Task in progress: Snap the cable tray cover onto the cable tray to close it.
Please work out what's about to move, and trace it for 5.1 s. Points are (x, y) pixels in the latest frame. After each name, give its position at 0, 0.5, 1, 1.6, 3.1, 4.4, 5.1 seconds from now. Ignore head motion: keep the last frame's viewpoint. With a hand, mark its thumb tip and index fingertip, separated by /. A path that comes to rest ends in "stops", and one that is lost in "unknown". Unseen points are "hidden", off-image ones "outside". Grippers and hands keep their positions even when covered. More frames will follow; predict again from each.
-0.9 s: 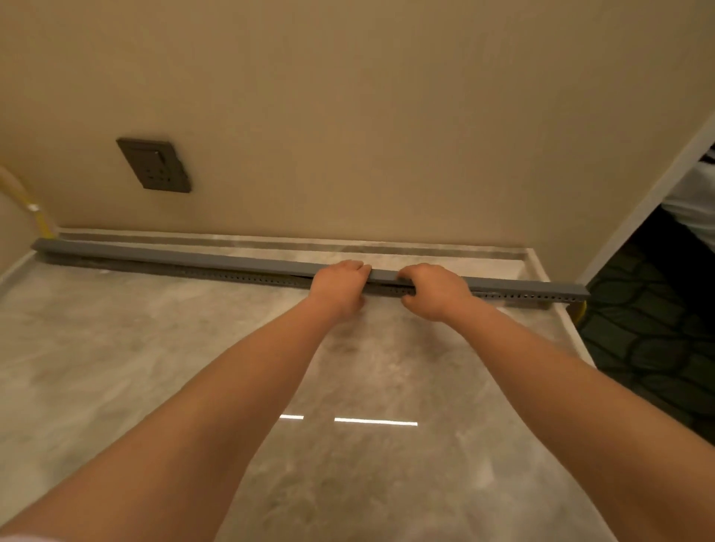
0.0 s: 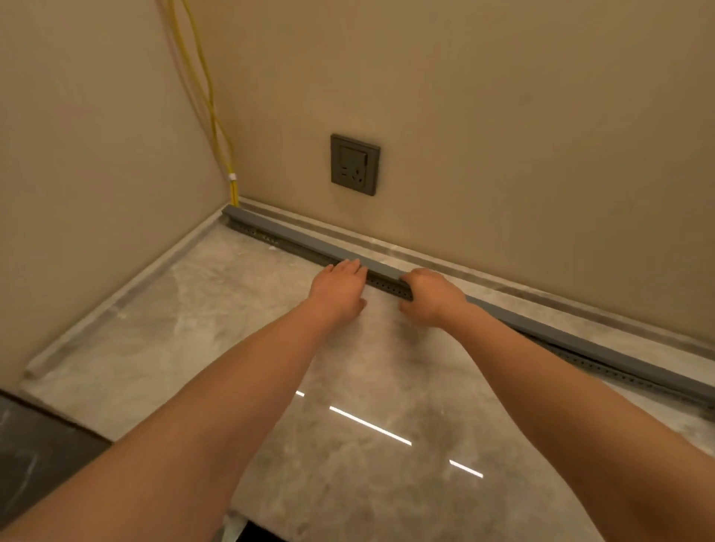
long gray cable tray cover: (492, 310) (408, 278) (387, 270) (389, 273) (378, 271) stops
gray slotted cable tray: (520, 335) (402, 291) (381, 282) (384, 288) (383, 288) (375, 287) (369, 284)
left hand: (366, 295)/(363, 258) (267, 242)/(279, 214) (245, 231)/(261, 209) (238, 225)/(247, 210) (239, 226)/(245, 217) (243, 228)/(236, 224) (245, 229)/(239, 225)
right hand: (401, 299)/(399, 282) (289, 248)/(292, 239) (272, 233)/(277, 230) (275, 237)/(280, 236) (259, 233)/(276, 242) (267, 237)/(271, 233) (254, 230)/(268, 234)

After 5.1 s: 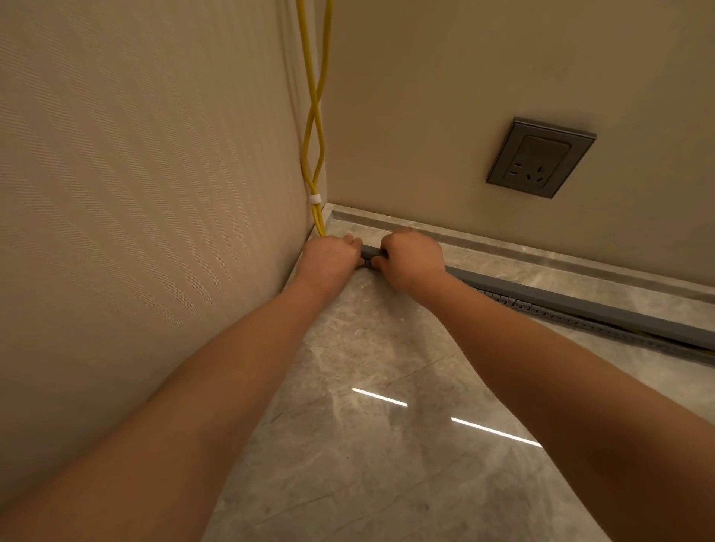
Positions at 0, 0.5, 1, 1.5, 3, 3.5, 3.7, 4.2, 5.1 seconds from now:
long gray cable tray cover: (570, 304) (567, 303) (576, 298) (574, 293) (597, 312) (676, 335) (679, 335) (690, 339) (686, 311)
gray slotted cable tray: (567, 321) (565, 319) (597, 321) (574, 312) (595, 329) (671, 352) (698, 360) (684, 355) (681, 327)
left hand: (362, 253)/(349, 247) (362, 248)/(353, 243) (366, 259)/(359, 238) (364, 251)/(360, 235) (358, 255)/(356, 241) (459, 290)/(458, 271) (519, 311)/(514, 286) (630, 335)/(623, 313) (660, 311)/(645, 294)
right hand: (375, 254)/(391, 256) (379, 257)/(393, 258) (376, 254)/(391, 256) (375, 250)/(385, 251) (410, 261)/(401, 259) (520, 297)/(505, 292) (585, 319)/(562, 310) outside outside

